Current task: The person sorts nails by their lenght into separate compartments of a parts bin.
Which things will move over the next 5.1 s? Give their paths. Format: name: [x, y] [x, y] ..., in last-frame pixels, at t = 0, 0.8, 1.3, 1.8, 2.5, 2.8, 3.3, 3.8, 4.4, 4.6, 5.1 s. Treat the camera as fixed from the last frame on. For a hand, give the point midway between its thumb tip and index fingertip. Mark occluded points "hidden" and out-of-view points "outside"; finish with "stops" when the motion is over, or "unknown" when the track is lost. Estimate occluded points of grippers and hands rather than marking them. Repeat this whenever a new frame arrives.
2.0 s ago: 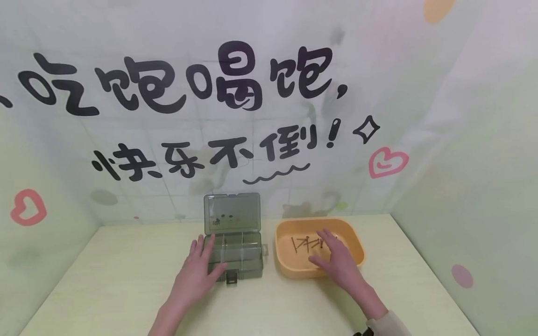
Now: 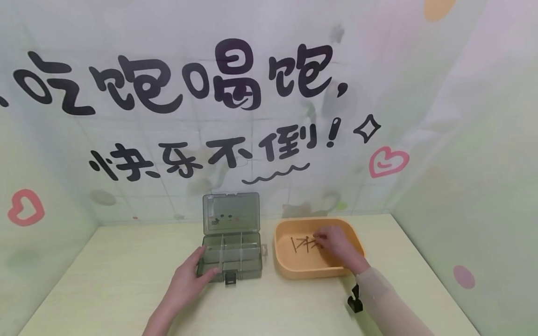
long dark metal nail: [312, 241] [308, 241] [305, 240] [304, 238] [302, 238] [298, 238] [289, 237] [275, 240] [261, 244] [257, 245] [253, 247]
right hand: [307, 239] [304, 239] [304, 240] [303, 242] [298, 241] [296, 240] [285, 239] [272, 243] [260, 246] [255, 248] [249, 250]

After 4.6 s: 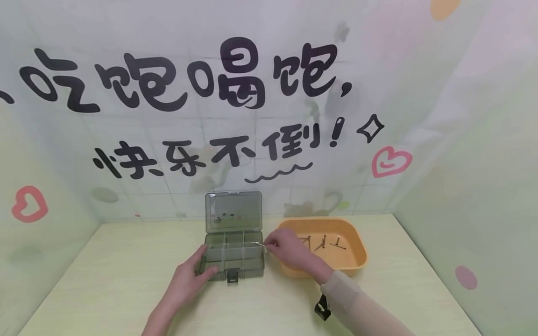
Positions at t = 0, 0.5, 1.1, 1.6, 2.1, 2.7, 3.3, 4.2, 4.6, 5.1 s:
long dark metal nail: [260, 244] [255, 246] [252, 248] [250, 262] stops
right hand: [257, 247] [251, 249] [249, 252] [250, 245] [265, 236] [285, 230] [295, 233] [296, 241] stops

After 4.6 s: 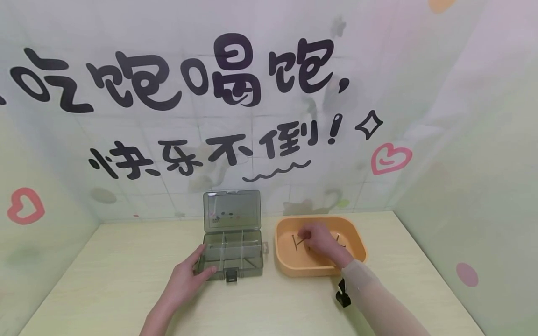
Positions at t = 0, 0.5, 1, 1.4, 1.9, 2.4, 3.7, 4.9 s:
long dark metal nail: [300, 242] [300, 240] [305, 236] [306, 236] [298, 235] [286, 234] [258, 243] [248, 248]
right hand: [295, 239] [295, 240] [296, 235] [298, 236] [289, 235] [276, 235] [254, 244] [242, 247]

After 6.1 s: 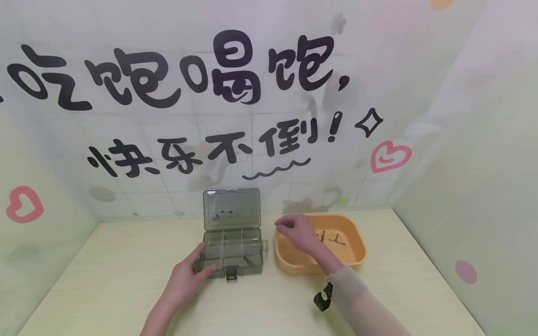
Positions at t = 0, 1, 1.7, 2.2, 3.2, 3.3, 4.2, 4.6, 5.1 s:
long dark metal nail: [295, 242] [295, 242] [294, 237] [292, 237] [289, 237] [288, 236] [277, 226] [267, 228] [258, 238]
right hand: [268, 226] [287, 232] [287, 240] [285, 241] [287, 246] [286, 244] [273, 231] [263, 235] [254, 242]

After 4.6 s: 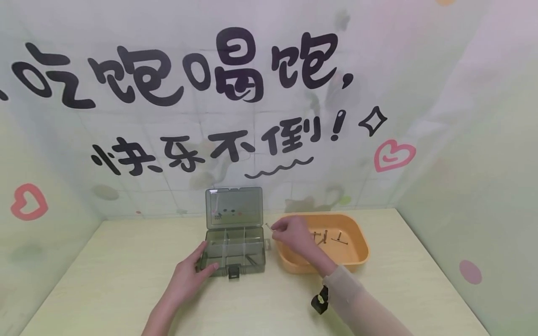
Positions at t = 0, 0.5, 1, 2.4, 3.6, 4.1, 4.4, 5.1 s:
long dark metal nail: [269, 227] [261, 237] [255, 248] [251, 260] stops
right hand: [265, 233] [256, 241] [250, 249] [250, 240] [299, 226] [306, 233] [306, 239] [311, 241]

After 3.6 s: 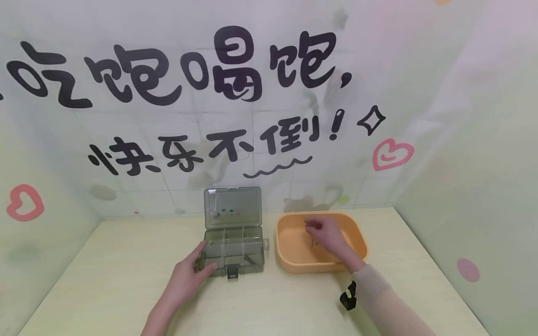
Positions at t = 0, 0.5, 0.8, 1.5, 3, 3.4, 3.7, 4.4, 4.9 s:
long dark metal nail: [313, 242] [313, 242] [313, 239] [312, 234] [304, 234] [299, 230] [289, 229] [267, 234] [256, 238]
right hand: [298, 225] [305, 232] [305, 239] [310, 241] [300, 239] [294, 234] [285, 233] [265, 238] [252, 242]

